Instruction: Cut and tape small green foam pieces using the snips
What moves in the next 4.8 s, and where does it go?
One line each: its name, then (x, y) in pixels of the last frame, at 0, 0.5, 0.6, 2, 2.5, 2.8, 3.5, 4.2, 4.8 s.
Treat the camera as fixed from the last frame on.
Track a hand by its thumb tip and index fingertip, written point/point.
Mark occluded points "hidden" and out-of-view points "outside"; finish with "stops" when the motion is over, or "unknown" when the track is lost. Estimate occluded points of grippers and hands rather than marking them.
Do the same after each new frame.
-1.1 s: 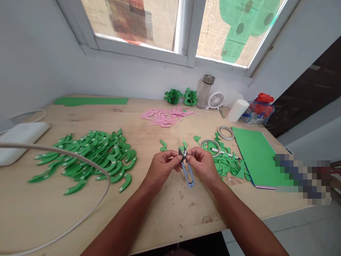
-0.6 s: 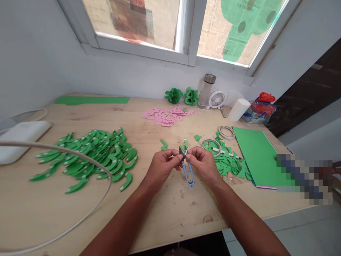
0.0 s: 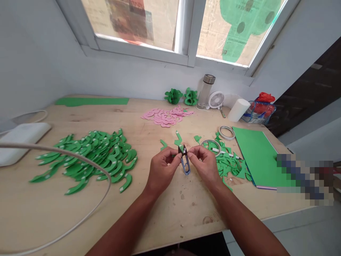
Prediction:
blue-handled snips: (184, 159) (187, 160) (187, 160) (191, 157) (188, 177) (189, 178) (190, 174) (192, 168) (192, 167)
left hand: (182, 156)/(182, 159) (185, 158)/(186, 162) (186, 158)/(186, 162) (181, 153)/(184, 149) (178, 152)/(176, 147) (178, 153)/(180, 148) (176, 153)/(172, 143) (176, 154)/(174, 151) (176, 151)/(174, 152)
right hand: (189, 154)/(189, 155) (188, 153)/(189, 155) (188, 153)/(189, 156) (193, 152)/(200, 132) (186, 171)/(178, 151) (186, 173)/(176, 154) (188, 170)/(179, 157) (191, 164)/(180, 154) (191, 163)/(181, 154)

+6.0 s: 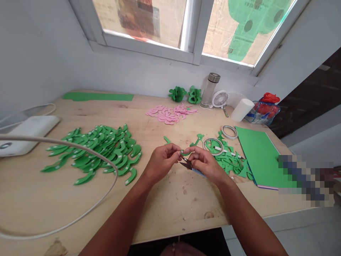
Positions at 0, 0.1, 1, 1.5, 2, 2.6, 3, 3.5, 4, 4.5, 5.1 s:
blue-handled snips: (191, 166) (191, 166) (191, 166) (191, 167) (191, 167) (192, 166) (192, 166) (202, 158) (202, 157) (197, 154) (194, 155)
chain of curved green foam pieces: (190, 148) (190, 148) (188, 151) (189, 151) (189, 150) (189, 151) (190, 149) (186, 142) (181, 139) (186, 141) (185, 140)
left hand: (183, 153)/(183, 155) (183, 154)/(184, 155) (182, 156)/(184, 158) (182, 157)/(184, 158) (183, 156)/(184, 158) (184, 157)/(185, 158) (184, 155)/(184, 158) (179, 148)/(177, 148) (174, 145)/(171, 146) (179, 146)/(173, 144) (180, 147)/(181, 142)
right hand: (192, 166)/(184, 154) (192, 165)/(185, 154) (192, 165)/(185, 156) (192, 165)/(185, 156) (192, 164)/(185, 156) (192, 164)/(185, 156) (192, 163)/(185, 154) (201, 151)/(196, 144) (201, 148)/(196, 143) (198, 148)/(196, 143) (195, 152)/(192, 146)

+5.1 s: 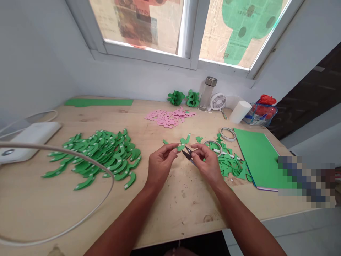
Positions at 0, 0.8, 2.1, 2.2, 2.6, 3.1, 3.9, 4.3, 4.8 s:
chain of curved green foam pieces: (183, 144) (186, 152) (186, 150) stops
left hand: (178, 150)/(179, 146) (183, 153)/(183, 156) stops
right hand: (193, 155)/(190, 148) (190, 159)/(187, 153) (187, 157)/(185, 157) (187, 157)/(184, 157) (188, 157)/(185, 157) (187, 158)/(183, 156) (187, 158)/(184, 156) (187, 158)/(183, 155) (187, 158)/(184, 158)

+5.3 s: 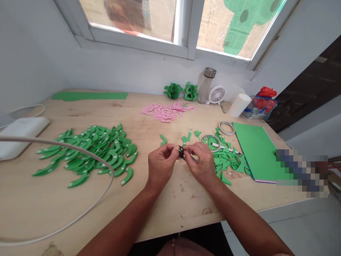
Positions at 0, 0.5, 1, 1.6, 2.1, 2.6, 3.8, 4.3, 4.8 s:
blue-handled snips: (189, 156) (191, 156) (191, 156) (186, 153) (185, 152) (186, 148) hidden (218, 156) (218, 156)
chain of curved green foam pieces: (184, 142) (185, 141) (186, 141) (184, 140) (180, 139) (175, 135) (185, 142) (182, 145) (182, 145)
left hand: (180, 148)/(181, 150) (181, 150)/(182, 151) (182, 151)/(182, 151) (179, 147)/(179, 148) (175, 144)/(176, 146) (170, 142)/(172, 142) (172, 146)/(179, 149) (182, 152)/(185, 142) (186, 152)/(185, 146)
right hand: (186, 151)/(183, 151) (185, 152)/(184, 153) (186, 152)/(185, 155) (188, 151)/(188, 154) (196, 146)/(197, 133) (194, 147)/(199, 127) (192, 135)/(199, 123) (186, 142)/(193, 127) (184, 144)/(193, 128)

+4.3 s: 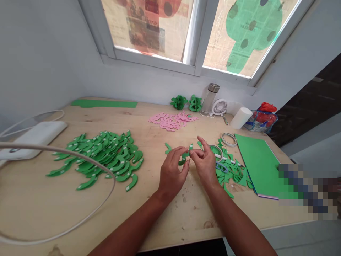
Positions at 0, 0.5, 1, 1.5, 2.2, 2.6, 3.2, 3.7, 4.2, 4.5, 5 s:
chain of curved green foam pieces: (186, 154) (186, 154) (186, 154) (186, 153) (178, 161) (177, 163) (176, 155) (179, 156) (179, 157) (179, 157) (179, 159)
left hand: (186, 161)/(189, 152) (190, 161)/(189, 155) (189, 160)/(188, 154) (188, 158)/(189, 154) (184, 158)/(185, 154) (183, 155)/(183, 157) (181, 155)/(181, 155) (182, 156)/(183, 155) (182, 158)/(183, 157) stops
right hand: (190, 151)/(197, 138) (188, 154)/(197, 139) (188, 154)/(197, 138) (189, 153)/(197, 138) (184, 155)/(191, 139) (184, 157)/(188, 141) (186, 155)/(185, 156) (185, 156)/(184, 158) stops

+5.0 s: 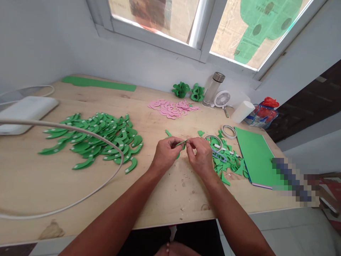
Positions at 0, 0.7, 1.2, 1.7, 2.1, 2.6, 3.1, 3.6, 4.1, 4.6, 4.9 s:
blue-handled snips: (218, 156) (218, 156) (218, 156) (218, 156) (218, 156) (218, 156) (213, 152) (246, 146) (247, 149) (243, 146) (228, 140)
chain of curved green foam pieces: (181, 146) (180, 147) (179, 149) (186, 149) (189, 147) (186, 147) (190, 153) (188, 156) (185, 159) stops
thin white tape roll: (213, 144) (213, 144) (213, 144) (213, 144) (213, 144) (213, 144) (213, 144) (213, 144) (215, 144) (216, 138) (212, 135)
left hand: (185, 145)/(186, 146) (186, 145)/(186, 145) (186, 143)/(184, 143) (190, 146)/(188, 141) (192, 148)/(187, 150) (188, 148)/(187, 143) (187, 155)/(189, 153) (203, 154)/(201, 153) (221, 154)/(219, 155) (221, 144)/(219, 147) (216, 140)/(214, 142)
right hand: (188, 145)/(186, 147) (187, 145)/(185, 147) (191, 143)/(187, 143) (190, 143)/(191, 148) (198, 138)/(196, 140) (223, 136)/(220, 134) (215, 155)/(215, 152) (243, 147)/(243, 150) (249, 147)/(246, 149) (245, 144)/(234, 142) (228, 142)/(222, 137)

